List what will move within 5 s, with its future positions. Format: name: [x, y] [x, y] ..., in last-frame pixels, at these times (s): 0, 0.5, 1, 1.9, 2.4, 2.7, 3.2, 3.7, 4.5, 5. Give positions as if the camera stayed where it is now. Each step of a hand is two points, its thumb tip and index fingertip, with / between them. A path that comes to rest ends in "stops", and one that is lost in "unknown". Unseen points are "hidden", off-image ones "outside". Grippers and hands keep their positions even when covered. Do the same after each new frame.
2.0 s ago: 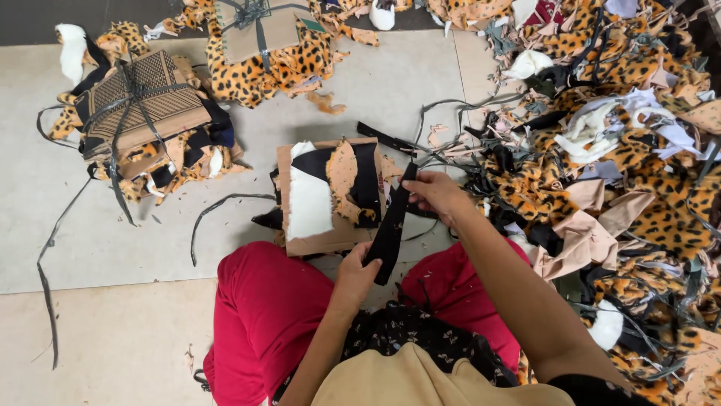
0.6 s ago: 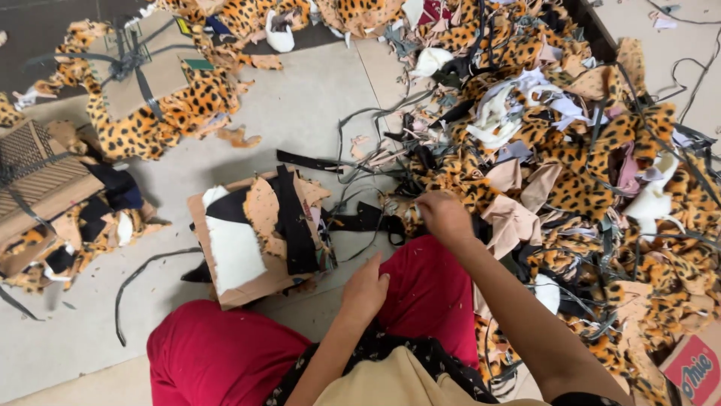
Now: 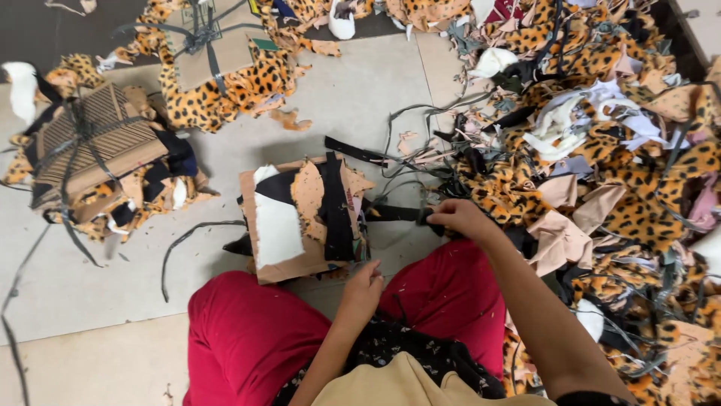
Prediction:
small black fabric scrap: [397, 212] [390, 228] stops
leopard-print fabric piece: hidden [492, 203] [477, 211] [374, 289] [368, 296] [337, 273] [311, 236] [309, 220] [318, 222] [318, 222]
left hand: [382, 278]/[380, 261] [396, 279]/[397, 262] [390, 276]/[393, 260] [381, 293]/[374, 268] [352, 311]/[332, 263] [338, 301]/[336, 279] [303, 278]/[291, 261] [290, 277]/[284, 254] [322, 270]/[318, 246] [434, 256]/[430, 236]
right hand: [429, 221]/[434, 220] [442, 218]/[444, 214] [500, 186]/[498, 188] [374, 261]/[371, 263] [376, 284]/[353, 278] [332, 263]/[319, 260] [297, 207]/[294, 206] [310, 259]/[313, 251] [323, 261]/[329, 256] [444, 221]/[444, 217]

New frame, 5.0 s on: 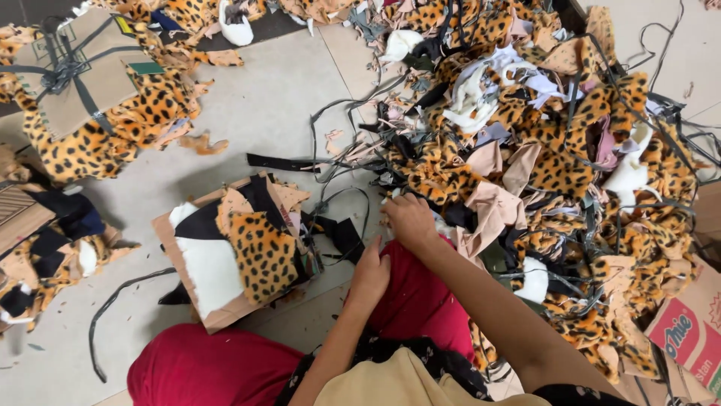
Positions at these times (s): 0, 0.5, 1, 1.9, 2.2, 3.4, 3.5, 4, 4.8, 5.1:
white fleece strip: hidden [384, 172] [405, 212] [241, 285] [246, 290] [210, 207] [206, 207] [221, 209] stops
white fleece strip: hidden hidden hidden [439, 179] [439, 179] [439, 179] [439, 179] [439, 179] [443, 186] [409, 227]
left hand: [385, 255]/[378, 235] [360, 243]/[354, 225] [359, 245]/[352, 226] [238, 297]/[228, 270] [238, 299]/[237, 273] [165, 250]/[142, 235] [169, 259]/[143, 247] [304, 250]/[302, 225] [405, 231]/[398, 213] [395, 234]/[394, 222]
right hand: [389, 214]/[388, 211] [402, 182]/[405, 168] [398, 211]/[390, 186] [263, 295]/[253, 264] [260, 313]/[234, 254] [245, 195]/[239, 179] [212, 224]/[200, 214] [289, 240]/[281, 224] [458, 177]/[457, 177] [414, 211]/[415, 208]

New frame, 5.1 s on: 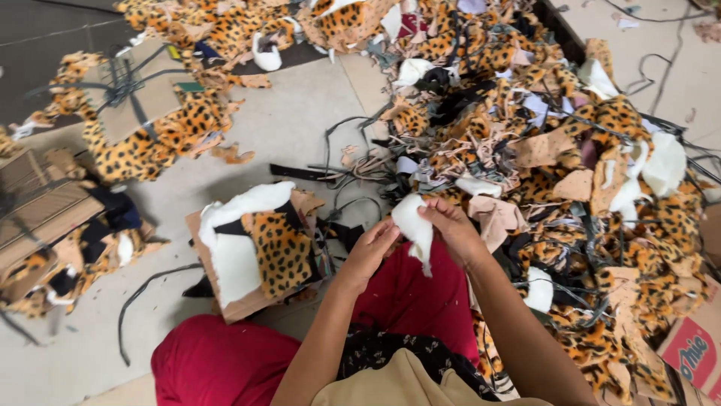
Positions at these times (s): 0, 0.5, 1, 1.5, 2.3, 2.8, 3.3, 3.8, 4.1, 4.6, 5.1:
white fleece strip: [413, 227] [394, 240] [384, 255] [316, 259] [348, 264] [306, 262] [257, 259] [222, 250] [223, 253] [220, 263] [211, 257]
left hand: [399, 228]/[399, 220] [389, 245]/[389, 231] [379, 262]/[368, 232] [329, 298]/[326, 272] [350, 301]/[351, 281] [283, 300]/[286, 291] [241, 302]/[242, 295] [230, 300]/[215, 291] [230, 305]/[214, 294] [245, 308]/[226, 289] [311, 278]/[317, 277]
right hand: [417, 210]/[418, 208] [411, 201]/[409, 218] [379, 224]/[374, 238] [301, 245]/[290, 218] [328, 249]/[312, 228] [291, 233]/[282, 217] [240, 227]/[225, 215] [180, 217]/[170, 224] [191, 214]/[180, 219] [206, 264]/[187, 238] [278, 245]/[266, 223]

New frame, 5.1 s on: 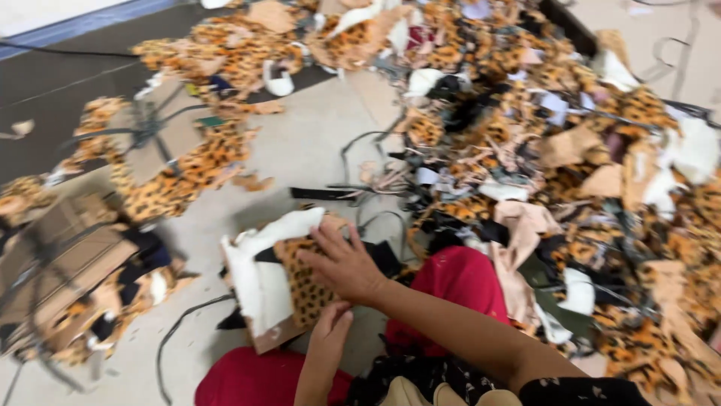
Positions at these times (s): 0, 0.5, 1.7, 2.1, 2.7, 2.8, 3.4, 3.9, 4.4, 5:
white fleece strip: [502, 192] [496, 194] [393, 288] [376, 296] [315, 257] [314, 256] [301, 233] [298, 221] [303, 242] [303, 242]
beige fabric piece: [525, 223] [525, 223] [525, 223] [525, 223] [525, 223] [525, 223] [525, 223] [525, 223] [525, 223] [503, 207]
left hand: [349, 303]/[352, 301] [482, 253]/[472, 238] [387, 303]/[386, 281] [372, 316]/[364, 291] [315, 298]/[299, 275] [319, 296]/[303, 277] [339, 313]/[331, 290] [336, 326]/[337, 307] [379, 293]/[382, 281] [491, 246]/[488, 226]
right hand: [311, 271]/[298, 252] [500, 204]/[493, 188] [406, 265]/[407, 259] [376, 260]/[373, 255] [310, 233]/[295, 224] [306, 231]/[291, 224] [289, 283]/[283, 249] [274, 273]/[264, 242] [329, 268]/[321, 236] [497, 212]/[503, 197]

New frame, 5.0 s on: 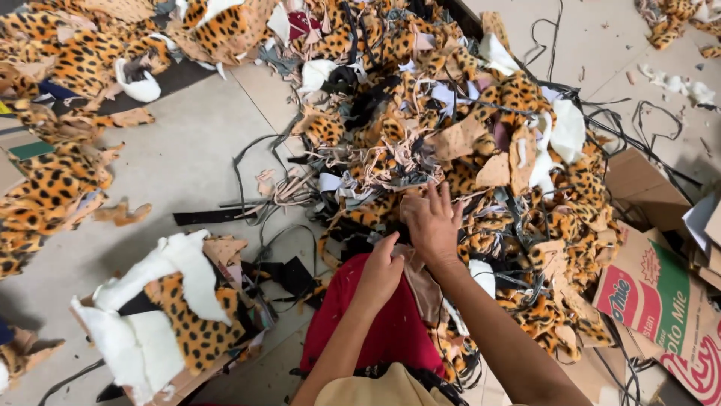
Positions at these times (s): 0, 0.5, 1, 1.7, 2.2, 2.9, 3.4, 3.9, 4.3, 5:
beige fabric piece: [412, 208] [385, 219] [307, 333] [260, 369] [146, 360] [172, 386] stops
beige fabric piece: hidden hidden [427, 291] [427, 291] [427, 291] [427, 291] [427, 291] [427, 292] [414, 283] [255, 387]
left hand: [400, 256]/[397, 232] [362, 258]/[366, 244] [291, 327]/[288, 297] [218, 393]/[209, 363] [112, 405]/[119, 391] outside [223, 351]/[223, 328] [389, 295]/[389, 275] [369, 298]/[370, 278] [206, 401]/[211, 377]
right hand: [405, 215]/[410, 199] [395, 232]/[395, 225] [317, 377]/[306, 374] [277, 368]/[278, 358] [167, 324]/[162, 323] [200, 370]/[195, 376] [235, 364]/[233, 358] [426, 278]/[434, 277] [415, 287]/[418, 284] [255, 394]/[244, 387]

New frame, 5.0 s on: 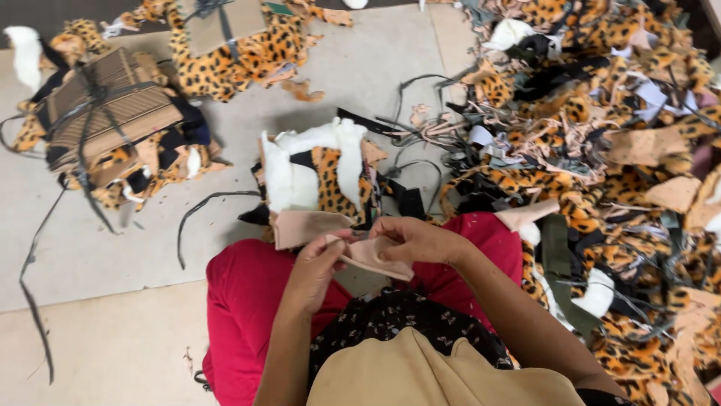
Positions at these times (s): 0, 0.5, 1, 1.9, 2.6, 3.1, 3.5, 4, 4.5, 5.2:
beige fabric piece: [376, 256] [306, 196] [289, 181] [316, 166] stops
beige fabric piece: [527, 214] [527, 214] [527, 214] [527, 214] [514, 197] [413, 229] [383, 232] [341, 203] [318, 206] [331, 192]
left hand: [344, 244]/[349, 230] [272, 210]/[268, 194] [268, 213]/[264, 198] [397, 215]/[405, 195] [443, 232]/[446, 215] [413, 240]/[404, 218] [384, 234]/[380, 217] [318, 213]/[315, 190] [303, 220]/[298, 203] [508, 264]/[515, 240]
right hand: [383, 257]/[375, 248] [326, 183]/[316, 172] [273, 153]/[269, 152] [407, 226]/[402, 212] [517, 203]/[519, 202] [411, 230]/[411, 214] [386, 232]/[381, 229] [351, 187]/[349, 184] [306, 206]/[296, 180] [536, 235]/[544, 223]

